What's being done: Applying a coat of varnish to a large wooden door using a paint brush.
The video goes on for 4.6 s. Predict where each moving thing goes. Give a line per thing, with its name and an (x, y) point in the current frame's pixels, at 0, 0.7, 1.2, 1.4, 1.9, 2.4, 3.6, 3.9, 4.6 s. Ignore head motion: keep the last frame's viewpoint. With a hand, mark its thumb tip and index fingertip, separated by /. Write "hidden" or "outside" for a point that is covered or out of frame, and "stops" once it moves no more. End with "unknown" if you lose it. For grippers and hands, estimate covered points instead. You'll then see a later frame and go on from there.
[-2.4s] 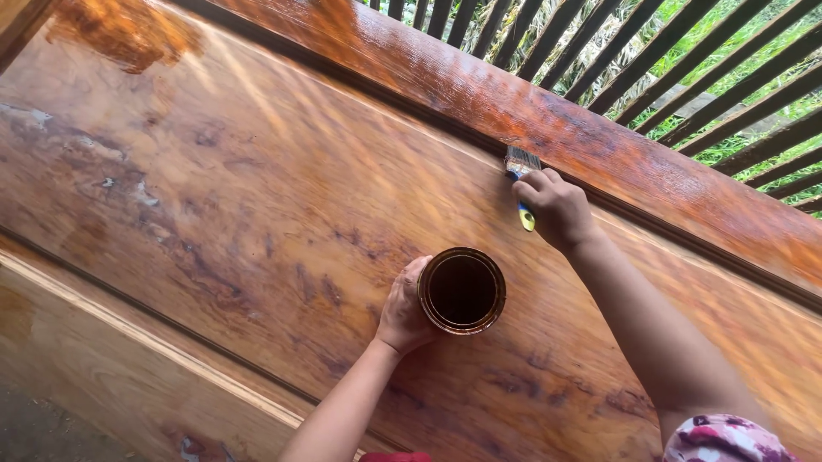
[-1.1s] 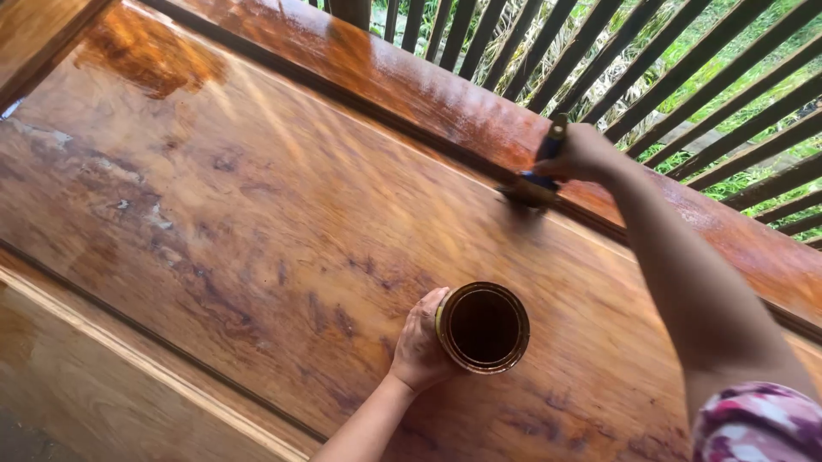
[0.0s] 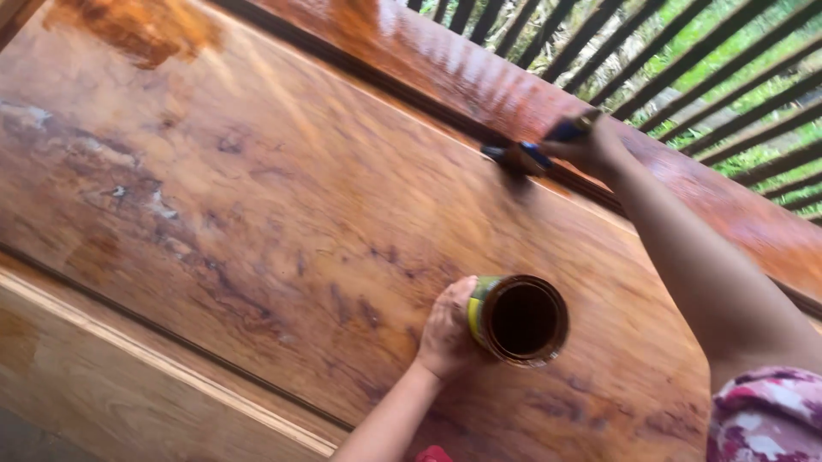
blue and yellow handled paint brush: (545, 146) (800, 298) (539, 209) (641, 248) (687, 260) (643, 206) (745, 326) (677, 335) (709, 335)
open yellow varnish can: (518, 320) (503, 322) (512, 332) (503, 330) (499, 322) (487, 323) (633, 311) stops
left hand: (506, 342)/(472, 283) (487, 340)/(467, 286) (490, 345)/(468, 293) (486, 345)/(465, 291) (484, 342)/(460, 286) (474, 340)/(456, 293) (500, 267)/(458, 243) (480, 266)/(435, 254) (482, 265)/(438, 253)
right hand: (542, 149)/(550, 139) (783, 284)/(796, 288) (533, 222)/(535, 218) (630, 260)/(635, 254) (677, 257)/(690, 255) (639, 195)/(652, 199) (757, 321)/(777, 311) (665, 340)/(683, 334) (708, 345)/(723, 333)

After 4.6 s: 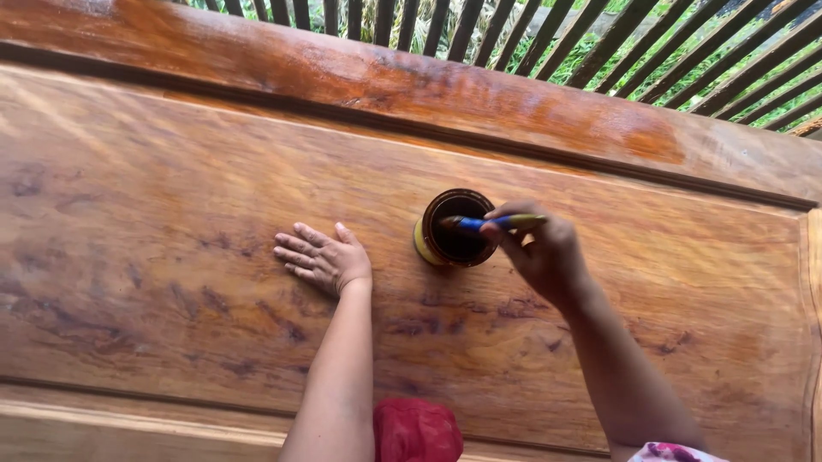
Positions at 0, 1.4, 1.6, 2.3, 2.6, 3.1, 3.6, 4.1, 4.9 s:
blue and yellow handled paint brush: (483, 225) (495, 200) (496, 200) (547, 196) (533, 210) (532, 220) (623, 240) (632, 213) (668, 158)
left hand: (339, 225)/(290, 224) (341, 224)/(294, 224) (340, 224)/(294, 223) (341, 222)/(294, 222) (340, 223)/(293, 222) (339, 223)/(292, 222) (338, 226)/(292, 229) (345, 240)/(302, 235) (338, 245)/(284, 247)
right hand: (484, 233)/(493, 219) (490, 207)/(509, 196) (492, 207)/(510, 196) (570, 175)/(580, 173) (569, 192)/(568, 197) (554, 225)/(542, 226) (626, 255)/(615, 251) (659, 230)/(635, 225) (701, 160)/(696, 160)

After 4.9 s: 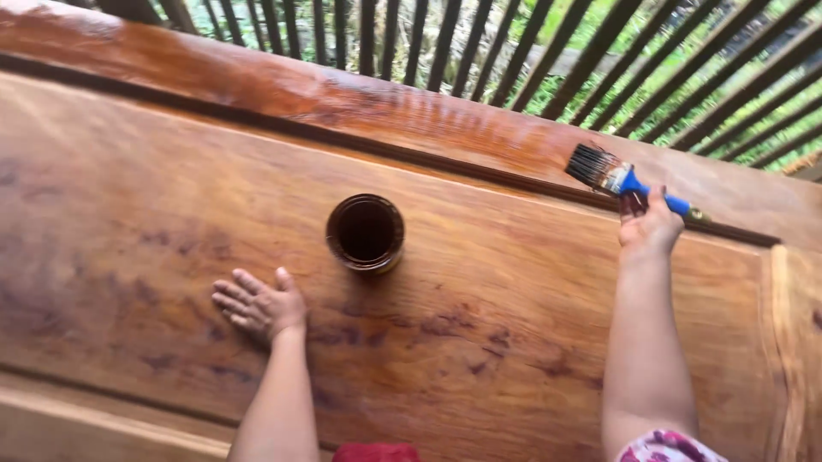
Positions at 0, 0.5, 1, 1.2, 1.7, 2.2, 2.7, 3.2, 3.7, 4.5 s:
blue and yellow handled paint brush: (629, 184) (731, 212) (642, 172) (574, 136) (765, 171) (559, 139) (681, 194) (603, 182) (507, 181) (336, 131)
right hand: (662, 185)/(659, 185) (764, 206)/(799, 214) (637, 153)/(627, 161) (566, 131)/(570, 134) (784, 155)/(800, 157) (558, 130)/(559, 133) (698, 186)/(708, 190) (593, 183)/(596, 182) (513, 185)/(517, 177) (331, 128)/(336, 123)

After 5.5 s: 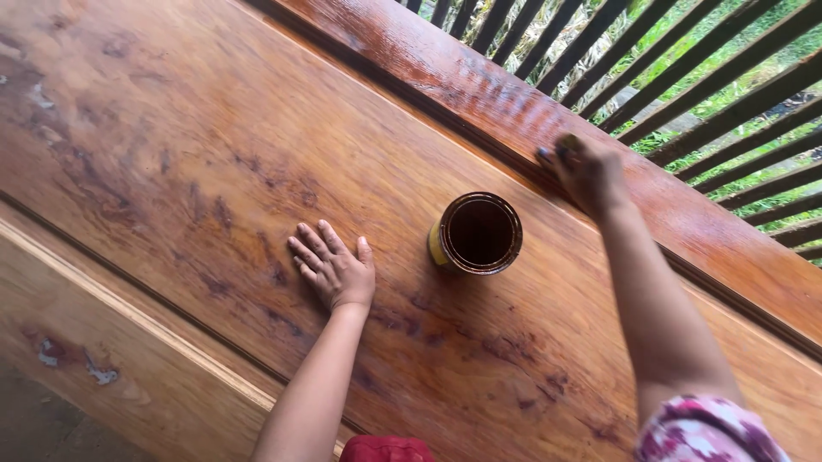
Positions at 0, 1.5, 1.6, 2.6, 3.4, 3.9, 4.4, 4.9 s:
blue and yellow handled paint brush: (556, 154) (674, 246) (599, 195) (723, 299) (680, 245) (677, 240) outside (584, 185)
left hand: (362, 238)/(318, 221) (362, 230)/(318, 207) (362, 231)/(318, 210) (359, 228)/(315, 204) (360, 229)/(316, 205) (359, 229)/(316, 206) (357, 225)/(314, 204) (362, 234)/(318, 213)
right hand: (549, 149)/(555, 144) (670, 244)/(675, 239) (596, 187)/(599, 185) (727, 300)/(740, 303) (676, 241)/(685, 233) (694, 240)/(700, 239) outside (581, 183)/(595, 176)

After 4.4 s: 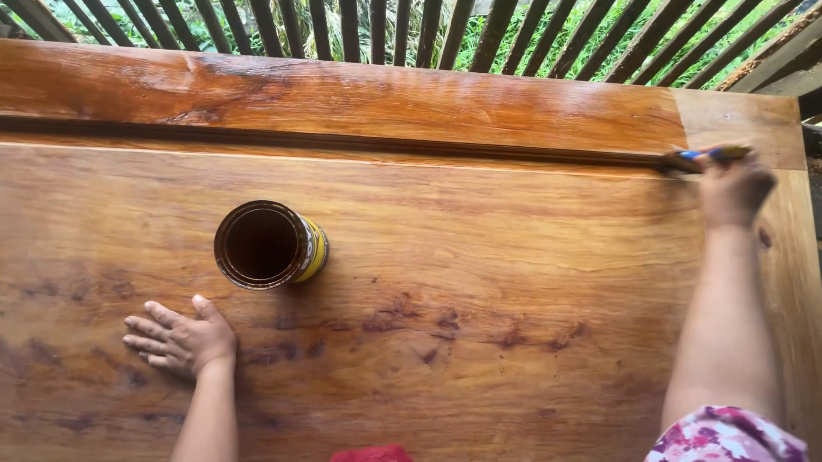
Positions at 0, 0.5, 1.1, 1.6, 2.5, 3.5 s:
blue and yellow handled paint brush: (696, 158) (355, 142) (461, 165) (645, 180) (620, 161) (511, 147)
right hand: (699, 156)/(708, 157) (354, 141)/(356, 130) (469, 168)/(479, 164) (683, 178)/(684, 182) (648, 164)/(652, 168) (514, 130)/(525, 142)

